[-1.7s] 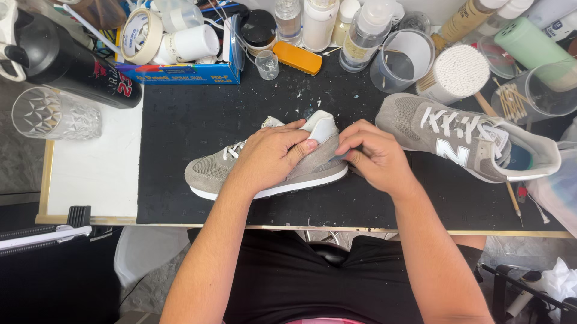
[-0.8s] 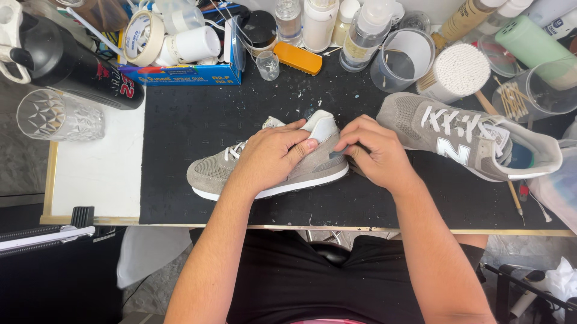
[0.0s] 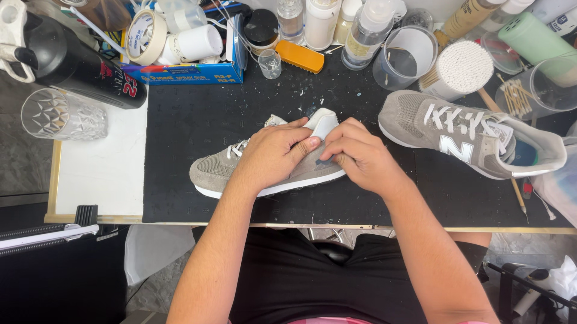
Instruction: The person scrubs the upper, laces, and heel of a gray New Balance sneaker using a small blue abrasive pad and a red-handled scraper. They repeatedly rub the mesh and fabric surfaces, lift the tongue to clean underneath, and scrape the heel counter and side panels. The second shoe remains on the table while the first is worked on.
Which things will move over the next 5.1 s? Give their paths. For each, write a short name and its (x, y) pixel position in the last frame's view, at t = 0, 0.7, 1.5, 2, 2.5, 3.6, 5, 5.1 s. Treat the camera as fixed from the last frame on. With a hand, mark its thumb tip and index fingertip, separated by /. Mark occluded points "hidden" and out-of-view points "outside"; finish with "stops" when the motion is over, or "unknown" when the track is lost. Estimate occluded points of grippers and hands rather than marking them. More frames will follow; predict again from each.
gray New Balance sneaker: (269, 162) (266, 162) (268, 170) (278, 187) (279, 166) (272, 160) stops
small blue abrasive pad: (323, 161) (316, 163) (361, 194) hidden hidden hidden (335, 199) (336, 201)
left hand: (320, 140)/(317, 142) (318, 138)/(319, 138) (303, 177)/(299, 161) (329, 202)/(326, 169) (335, 147)/(337, 104) (327, 220)/(301, 175) (294, 180)/(286, 132) (299, 173)/(293, 138)
right hand: (330, 162)/(328, 158) (328, 163)/(322, 162) (337, 198)/(358, 148) (323, 195)/(346, 148) (331, 194)/(347, 143) (325, 183)/(338, 145) (330, 185)/(342, 143) (331, 184)/(343, 142)

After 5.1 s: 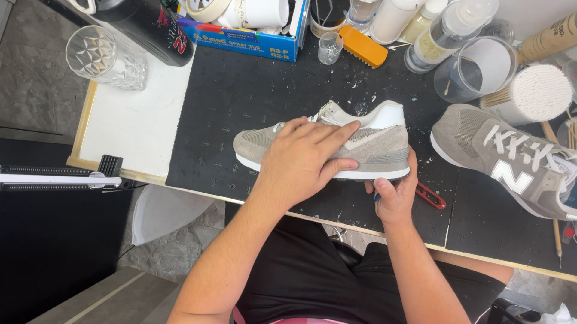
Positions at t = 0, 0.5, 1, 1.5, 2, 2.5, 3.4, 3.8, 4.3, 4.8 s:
gray New Balance sneaker: (322, 146) (317, 153) (319, 157) (314, 155) (324, 163) (329, 175) (328, 175) stops
small blue abrasive pad: (377, 198) (380, 192) (383, 187) (377, 185) (370, 180) (391, 166) (337, 145) (338, 140) (339, 134) (328, 146)
left hand: (356, 161)/(355, 123) (351, 187)/(341, 141) (320, 187)/(323, 143) (334, 171)/(320, 163) (327, 167)/(328, 146) (345, 150)/(346, 133) (322, 170)/(310, 153) (320, 170)/(324, 143) (320, 167)/(319, 146) (322, 165)/(308, 159)
right hand: (379, 179)/(394, 138) (372, 177)/(398, 132) (395, 164)/(393, 159) (390, 171)/(385, 171) (373, 187)/(371, 177) (391, 171)/(394, 164) (347, 152)/(340, 139) (346, 149)/(338, 136) (349, 141)/(340, 134) (343, 159)/(335, 150)

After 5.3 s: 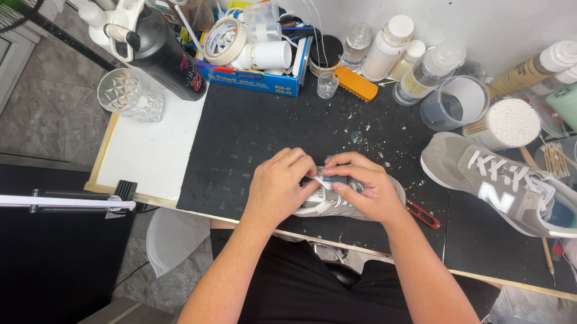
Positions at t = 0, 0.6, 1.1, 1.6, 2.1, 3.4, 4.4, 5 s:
gray New Balance sneaker: (326, 194) (329, 194) (330, 193) (331, 193) (343, 193) (340, 194) (335, 183) (337, 178)
small blue abrasive pad: (334, 178) (333, 160) (335, 161) (334, 155) (455, 132) (470, 90) (381, 155) (342, 162)
left hand: (319, 183)/(311, 176) (320, 180)/(310, 179) (319, 181)/(308, 181) (322, 183)/(310, 183) (321, 182)/(312, 180) (321, 179)/(317, 167) (318, 162)/(319, 154) (327, 166)/(317, 160)
right hand: (337, 188)/(328, 175) (336, 185)/(333, 183) (335, 189)/(332, 186) (333, 184)/(329, 179) (466, 139)/(469, 131) (465, 109)/(460, 107) (377, 157)/(376, 147) (341, 173)/(338, 156)

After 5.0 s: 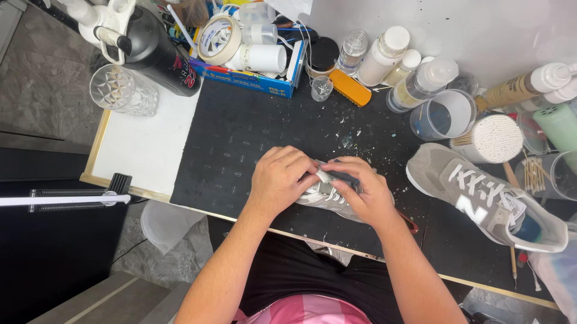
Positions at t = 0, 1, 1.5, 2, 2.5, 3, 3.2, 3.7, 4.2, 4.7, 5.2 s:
small blue abrasive pad: (335, 174) (334, 158) (335, 163) (331, 163) (342, 169) (335, 171) (326, 164) (324, 162) (322, 163) (320, 165) (320, 170)
right hand: (334, 185)/(332, 168) (328, 180)/(328, 168) (335, 184)/(330, 174) (334, 177)/(330, 168) (336, 174)/(333, 163) (332, 177)/(334, 171) (328, 167)/(331, 164) (327, 168)/(328, 164) (325, 168)/(327, 166) (323, 169)/(325, 165) (322, 175)/(325, 173)

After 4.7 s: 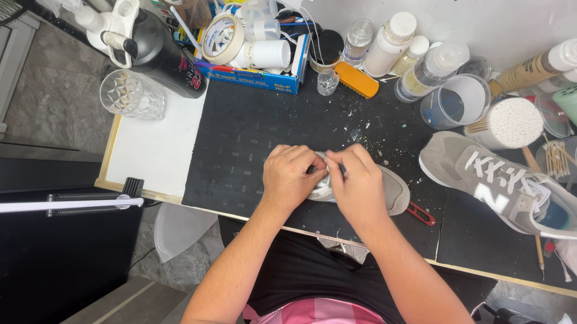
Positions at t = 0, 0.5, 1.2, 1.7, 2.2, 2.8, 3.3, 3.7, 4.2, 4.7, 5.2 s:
gray New Balance sneaker: (335, 183) (334, 182) (336, 184) (336, 182) (334, 180) (337, 181) (353, 182) (347, 179) (346, 180) (341, 179) (348, 183)
small blue abrasive pad: (326, 157) (326, 162) (345, 161) (334, 157) (337, 164) (335, 155) (343, 155) (351, 155) (346, 155) (341, 155) (348, 151)
left hand: (325, 166)/(314, 168) (324, 165)/(313, 167) (325, 166)/(319, 165) (331, 166)/(318, 166) (329, 164)/(317, 165) (329, 163)/(317, 165) (336, 173)/(327, 170) (329, 169)/(321, 168) (326, 166)/(319, 165) (322, 162)/(307, 173) (328, 169)/(314, 174)
right hand: (330, 161)/(331, 156) (328, 167)/(331, 165) (341, 166)/(340, 159) (335, 162)/(336, 157) (336, 171)/(350, 175) (335, 162)/(349, 169) (347, 165)/(353, 165) (352, 168)/(358, 165) (348, 176)/(354, 174) (343, 169)/(349, 165) (335, 166)/(345, 163)

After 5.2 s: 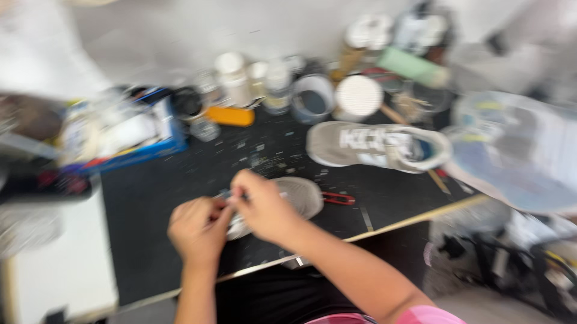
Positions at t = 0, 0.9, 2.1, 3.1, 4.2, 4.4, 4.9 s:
gray New Balance sneaker: (254, 207) (236, 217) (247, 216) stops
small blue abrasive pad: (238, 181) (251, 171) (258, 182) (254, 186) (241, 187) (240, 189) hidden
left hand: (232, 204)/(219, 215) (218, 220)/(211, 217) (236, 191)/(233, 189) (236, 193)/(235, 186) (237, 196)/(239, 182) stops
right hand: (231, 199)/(238, 193) (265, 182)/(252, 166) (258, 185)/(255, 183) (254, 189)/(255, 188) (250, 194)/(241, 189) (250, 195)/(240, 194) (253, 197)/(242, 197)

